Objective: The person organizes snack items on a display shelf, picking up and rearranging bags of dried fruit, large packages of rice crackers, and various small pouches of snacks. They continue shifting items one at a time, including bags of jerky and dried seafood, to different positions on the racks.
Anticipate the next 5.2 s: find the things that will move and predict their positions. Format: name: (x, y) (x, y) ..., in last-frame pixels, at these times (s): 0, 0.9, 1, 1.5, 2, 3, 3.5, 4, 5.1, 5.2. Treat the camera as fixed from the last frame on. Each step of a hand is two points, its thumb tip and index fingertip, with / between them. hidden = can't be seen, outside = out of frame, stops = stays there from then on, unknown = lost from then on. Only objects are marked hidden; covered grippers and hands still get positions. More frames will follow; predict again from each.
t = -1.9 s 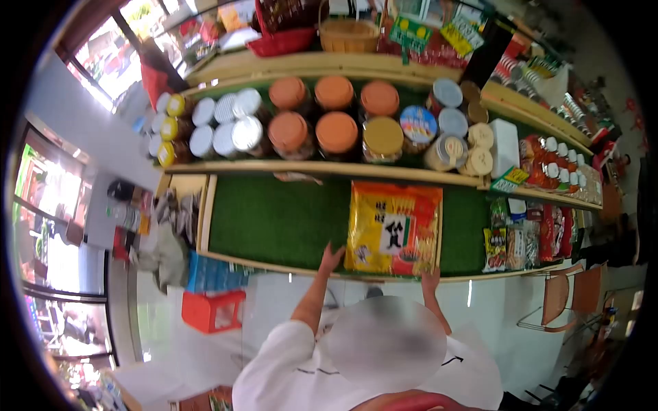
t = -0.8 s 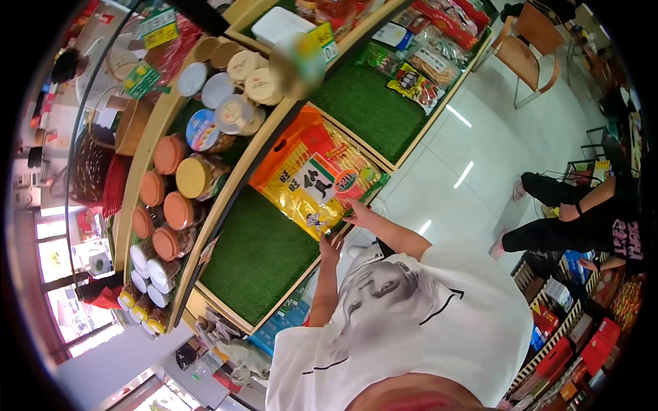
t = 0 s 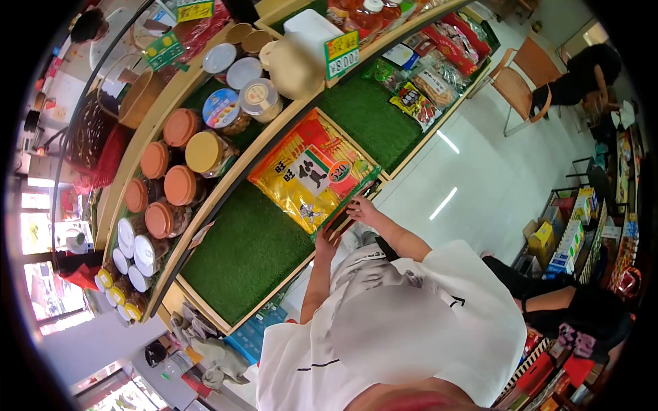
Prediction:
left hand: (320, 228)/(327, 227) (309, 237)/(317, 234) (311, 237)/(318, 234) (339, 206)/(335, 215) (423, 115)/(412, 115) (472, 37)/(468, 32) (460, 32)/(452, 28) (449, 29)/(441, 24) (471, 42)/(468, 43) (471, 41)/(469, 43)
right hand: (353, 196)/(352, 199) (375, 179)/(373, 183) (380, 172)/(378, 175) (462, 137)/(456, 139) (474, 105)/(470, 108) (474, 44)/(472, 43) (463, 38)/(463, 37) (458, 27)/(459, 30) (476, 39)/(477, 38) (477, 39)/(477, 37)

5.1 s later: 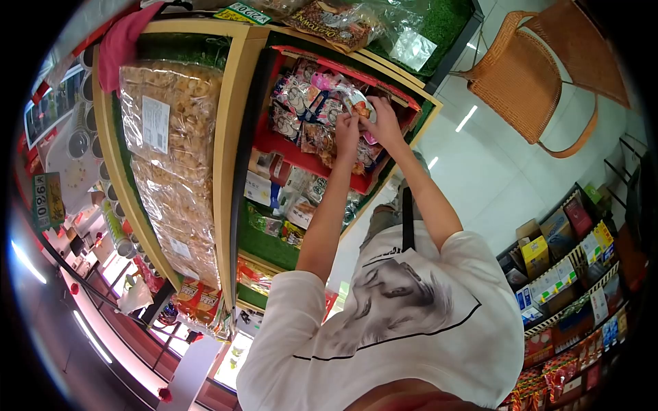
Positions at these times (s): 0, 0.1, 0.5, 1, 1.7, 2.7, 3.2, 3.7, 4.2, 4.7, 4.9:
small clear pouch of brown snacks: (322, 142) (322, 142) (322, 142) (323, 158) (344, 163) (315, 154) hidden hidden hidden hidden hidden
left hand: (356, 115)/(355, 115) (355, 120)/(353, 120) (363, 125)/(354, 115) (342, 184)/(329, 177) (356, 198)/(342, 190) (354, 214)/(339, 206) (349, 280)/(344, 279) (390, 309)/(394, 305) (335, 307)/(336, 304) (287, 314)/(285, 314) (276, 310)/(274, 311)
right hand: (364, 116)/(370, 99) (365, 116)/(370, 98) (370, 110)/(374, 93) (325, 149)/(327, 134) (344, 160)/(351, 146) (324, 173)/(321, 160) (351, 243)/(346, 239) (340, 269)/(339, 264) (307, 283)/(309, 281) (306, 281)/(309, 276) (299, 290)/(302, 284)

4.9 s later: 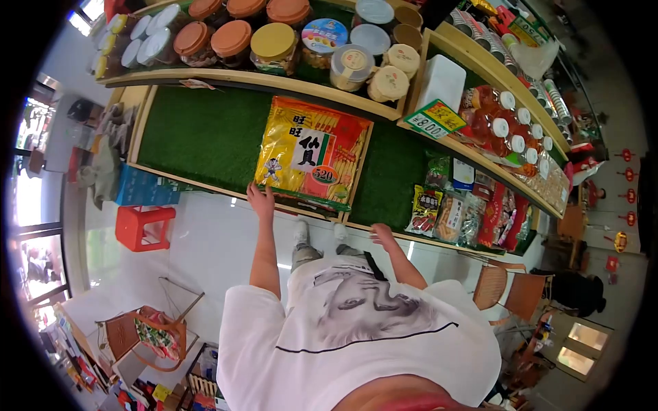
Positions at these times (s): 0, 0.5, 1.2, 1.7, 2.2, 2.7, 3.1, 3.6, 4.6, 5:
left hand: (267, 187)/(255, 181) (268, 187)/(254, 177) (268, 202)/(253, 188) (267, 201)/(253, 186) (304, 210)/(296, 189) (307, 210)/(297, 188) (306, 207)/(297, 186) (306, 207)/(296, 186) (305, 208)/(297, 187) (324, 205)/(315, 188)
right hand: (372, 225)/(372, 225) (343, 203)/(344, 209) (345, 213)/(344, 212) (349, 214)/(346, 214) (346, 211)/(345, 211) (348, 213)/(345, 213) (349, 215)/(347, 217) (350, 213)/(352, 218) (349, 216)/(349, 217) (368, 224)/(365, 222)

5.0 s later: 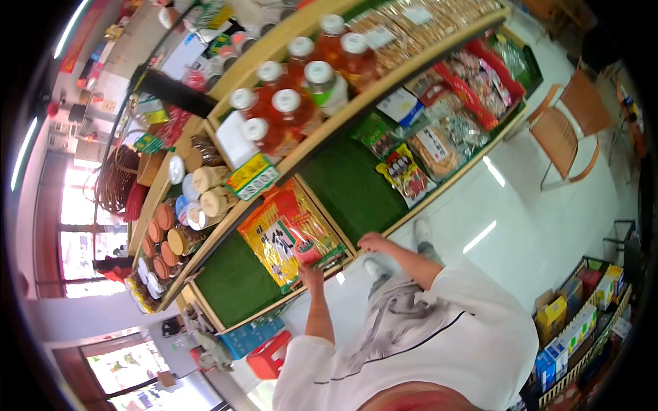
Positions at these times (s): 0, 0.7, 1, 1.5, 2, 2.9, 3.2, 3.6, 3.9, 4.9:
left hand: (318, 264)/(302, 261) (343, 245)/(339, 246) (345, 248)/(342, 250) (360, 224)/(355, 225) (404, 184)/(400, 187) (367, 278)/(365, 275) (351, 316)/(352, 317) (316, 312)/(318, 309) (289, 301)/(288, 299) (270, 271)/(273, 272)
right hand: (359, 245)/(359, 245) (419, 174)/(423, 165) (417, 175)/(421, 168) (419, 172)/(421, 170) (418, 177)/(421, 171) (395, 226)/(394, 223) (363, 254)/(365, 253) (339, 254)/(344, 249) (323, 247)/(331, 242) (311, 240)/(319, 234)

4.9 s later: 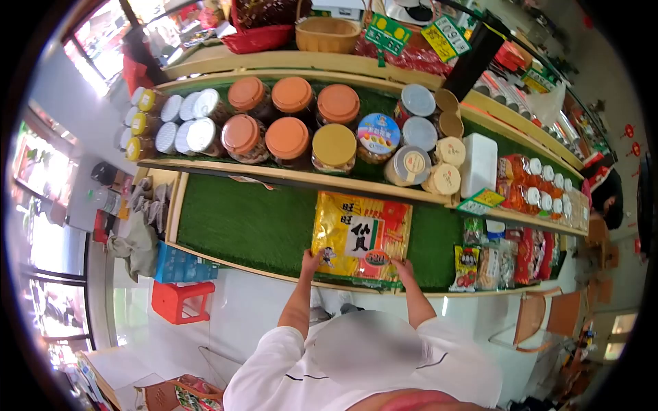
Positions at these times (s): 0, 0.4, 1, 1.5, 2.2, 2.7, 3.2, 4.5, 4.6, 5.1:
left hand: (323, 249)/(316, 250) (329, 250)/(309, 240) (342, 262)/(330, 246) (338, 260)/(328, 245) (319, 258)/(312, 252) (317, 259)/(313, 252) (314, 268)/(311, 263) (309, 271)/(304, 272) (311, 264)/(306, 264) (324, 246)/(320, 244)
right hand: (392, 259)/(395, 259) (396, 264)/(400, 264) (394, 271)/(396, 269) (400, 272)/(398, 276) (400, 273)/(402, 274) (404, 277)/(402, 276) (384, 304)/(385, 301) (407, 290)/(407, 288) (404, 278)/(409, 274) (392, 255)/(397, 254)

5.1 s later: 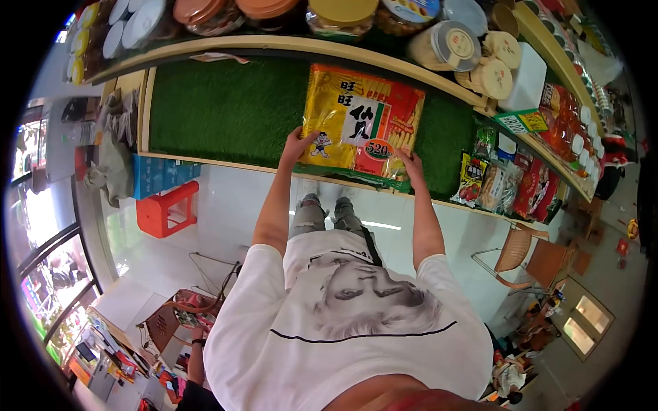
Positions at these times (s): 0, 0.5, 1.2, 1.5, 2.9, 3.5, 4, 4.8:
large yellow rice cracker bag: (361, 123) (353, 145) (330, 187) (273, 196) (348, 122) (217, 98) (165, 103) (186, 107)
large orange rice cracker bag: hidden (365, 94) (365, 94) (365, 94) (365, 94) (365, 94) (365, 94) (354, 122)
left hand: (317, 132)/(311, 130) (310, 169)/(307, 161) (290, 219)/(288, 208) (242, 229)/(241, 218) (304, 135)/(301, 129) (195, 117)/(195, 110) (153, 125)/(152, 119) (309, 140)/(304, 137)
right hand: (398, 150)/(403, 149) (397, 177)/(400, 168) (380, 209)/(383, 198) (327, 211)/(332, 200) (385, 156)/(397, 154) (265, 116)/(279, 108) (198, 123)/(206, 110) (377, 162)/(389, 159)

